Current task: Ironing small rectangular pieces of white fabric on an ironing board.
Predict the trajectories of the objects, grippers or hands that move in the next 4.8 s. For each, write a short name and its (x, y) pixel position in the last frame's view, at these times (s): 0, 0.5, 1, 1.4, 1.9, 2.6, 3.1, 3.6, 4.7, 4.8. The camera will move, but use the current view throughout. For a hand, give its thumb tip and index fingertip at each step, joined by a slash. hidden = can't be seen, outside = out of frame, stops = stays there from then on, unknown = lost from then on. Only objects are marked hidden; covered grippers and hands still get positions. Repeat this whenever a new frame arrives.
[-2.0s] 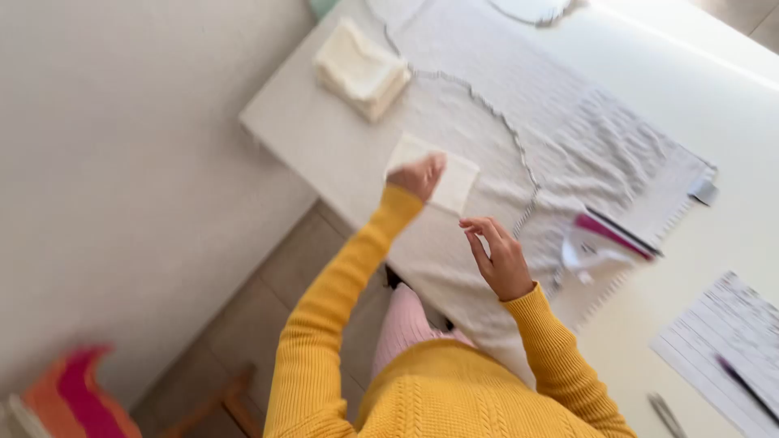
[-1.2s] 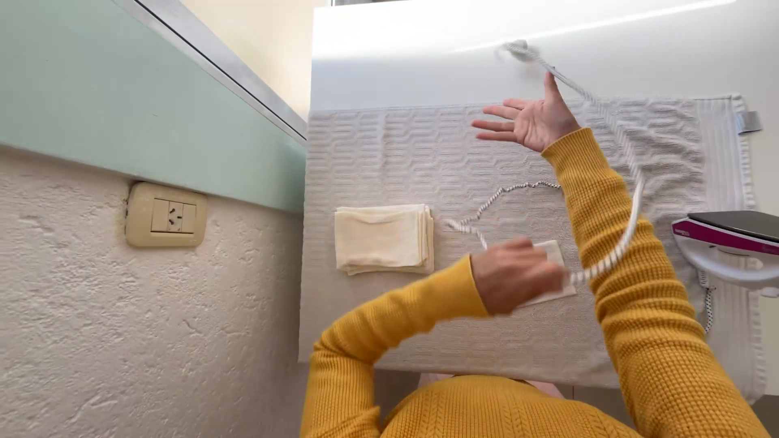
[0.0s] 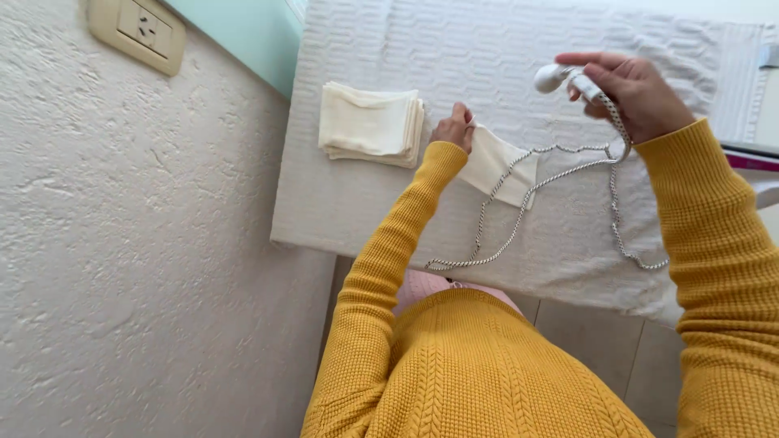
braided power cord with plug: (487, 259) (414, 218) (348, 237) (373, 228) (355, 223) (385, 222) (478, 188) hidden outside outside
small white fabric rectangle: (497, 167) (450, 123) (461, 102) (461, 102) (461, 102) (461, 102) (461, 102) (461, 102) (497, 121) (497, 125)
stack of cream fabric pieces: (371, 124) (371, 124) (371, 124) (371, 124) (371, 124) (371, 124) (371, 124) (371, 124) (383, 11) (381, 31)
left hand: (472, 126)/(466, 117) (411, 94)/(411, 79) (181, 152)/(178, 111) (224, 125)/(214, 97) (263, 145)/(265, 127) (267, 77)/(265, 59) (351, 59)/(368, 27) outside (350, 13)/(344, 7) (345, 33)/(327, 23)
right hand: (586, 66)/(563, 61) (456, 67)/(450, 35) (229, 128)/(223, 136) (205, 68)/(221, 66) (187, 72)/(209, 64) (170, 39)/(193, 32) (498, 122)/(506, 124) unknown

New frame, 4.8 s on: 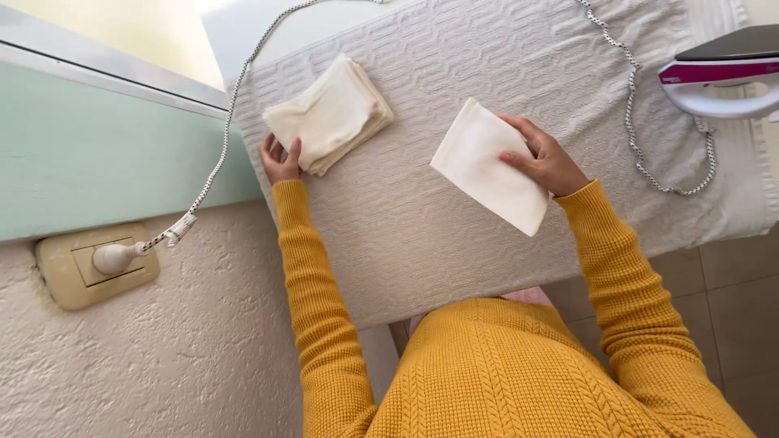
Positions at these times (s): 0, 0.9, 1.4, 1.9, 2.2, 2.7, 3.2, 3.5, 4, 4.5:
white and magenta iron: (723, 75) outside outside outside (725, 101) (726, 92) (708, 93) (698, 96) (700, 96) (708, 82)
braided power cord with plug: (274, 27) (274, 27) outside outside (540, 3) stops
small white fabric rectangle: (492, 167) (615, 152) stops
stack of cream fabric pieces: (329, 116) (455, 93) stops
left hand: (297, 138)/(275, 132) (479, 222)/(460, 199) (758, 159)/outside outside (664, 35)/outside (510, 172)/(495, 154) (508, 178)/(493, 159) (503, 178)/(490, 159) (554, 185)/(550, 179) (506, 272)/(501, 277)
right hand: (497, 155)/(494, 118) (764, 110)/outside outside outside (715, 107)/(728, 74) (717, 117)/(751, 39) (701, 113)/(739, 38) (700, 120)/(728, 43) (699, 115)/(735, 43) (694, 104)/(741, 32)

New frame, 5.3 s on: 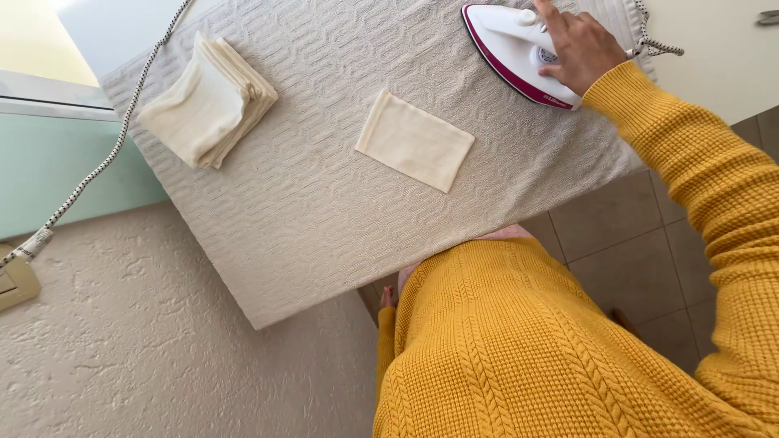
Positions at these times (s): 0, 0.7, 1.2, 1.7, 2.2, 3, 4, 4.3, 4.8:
white and magenta iron: (520, 54) (524, 84) stops
left hand: (395, 305)/(396, 313) (413, 281)/(419, 281) (539, 271)/(552, 253) (507, 270)/(521, 272) (508, 272)/(521, 272) (507, 272)/(521, 269) (504, 269)/(518, 262) (506, 269)/(520, 261) (502, 226)/(518, 214)
right hand: (538, 74)/outside (578, 182)/(591, 147) (602, 168)/(609, 150) (639, 167)/(651, 165) (633, 166)/(643, 166) (629, 170)/(639, 170) (648, 185)/(660, 178) (666, 184)/(673, 186) (612, 219)/(601, 214)

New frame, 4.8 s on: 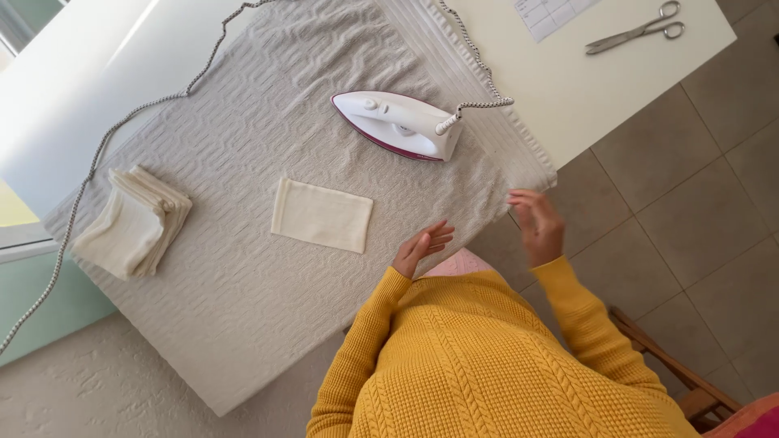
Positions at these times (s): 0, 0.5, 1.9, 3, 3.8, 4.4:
small white fabric rectangle: (323, 215) (323, 215) (340, 198) (300, 216) stops
left hand: (430, 237)/(447, 223) (296, 240)/(329, 197) (315, 179)/(300, 177) (339, 203)/(317, 183) (334, 202)/(309, 178) (334, 201)/(309, 178)
right hand: (520, 209)/(512, 207) (327, 307)/(297, 271) (383, 190)/(392, 181) (305, 238)/(288, 201) (320, 199)/(319, 156) (320, 198)/(317, 157)

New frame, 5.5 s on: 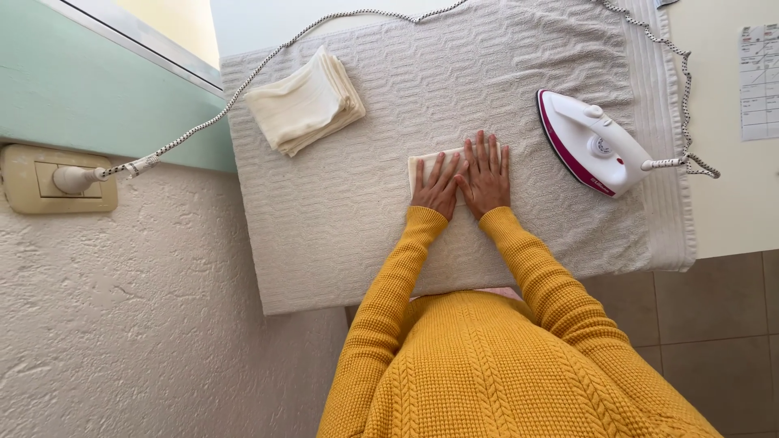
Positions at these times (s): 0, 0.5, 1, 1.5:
left hand: (455, 186)/(464, 160) (459, 181)/(462, 151) (458, 176)/(459, 144) (459, 174)/(460, 142)

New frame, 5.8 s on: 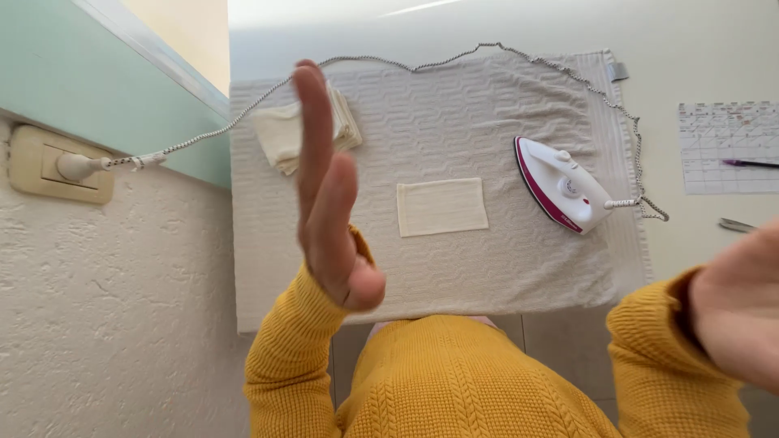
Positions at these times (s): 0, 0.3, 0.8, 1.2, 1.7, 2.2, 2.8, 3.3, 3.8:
white and magenta iron: (561, 184) (561, 184) (561, 184) (561, 184) (561, 184) (547, 177) (530, 193) (575, 177) (571, 179)
left hand: (375, 246)/(359, 119) (432, 202)/(427, 175) (433, 209)/(430, 184) (433, 210)/(431, 185) (427, 216)/(433, 193) (424, 217)/(434, 194) (426, 216)/(436, 193) (545, 158)/(536, 126) (544, 154)/(534, 125)
right hand: (756, 272)/outside (446, 194)/(454, 166) (436, 203)/(439, 174) (437, 204)/(440, 175) (437, 204)/(441, 175) (553, 156)/(571, 154) (533, 165)/(552, 172) (581, 149)/(598, 164) (578, 148)/(595, 164)

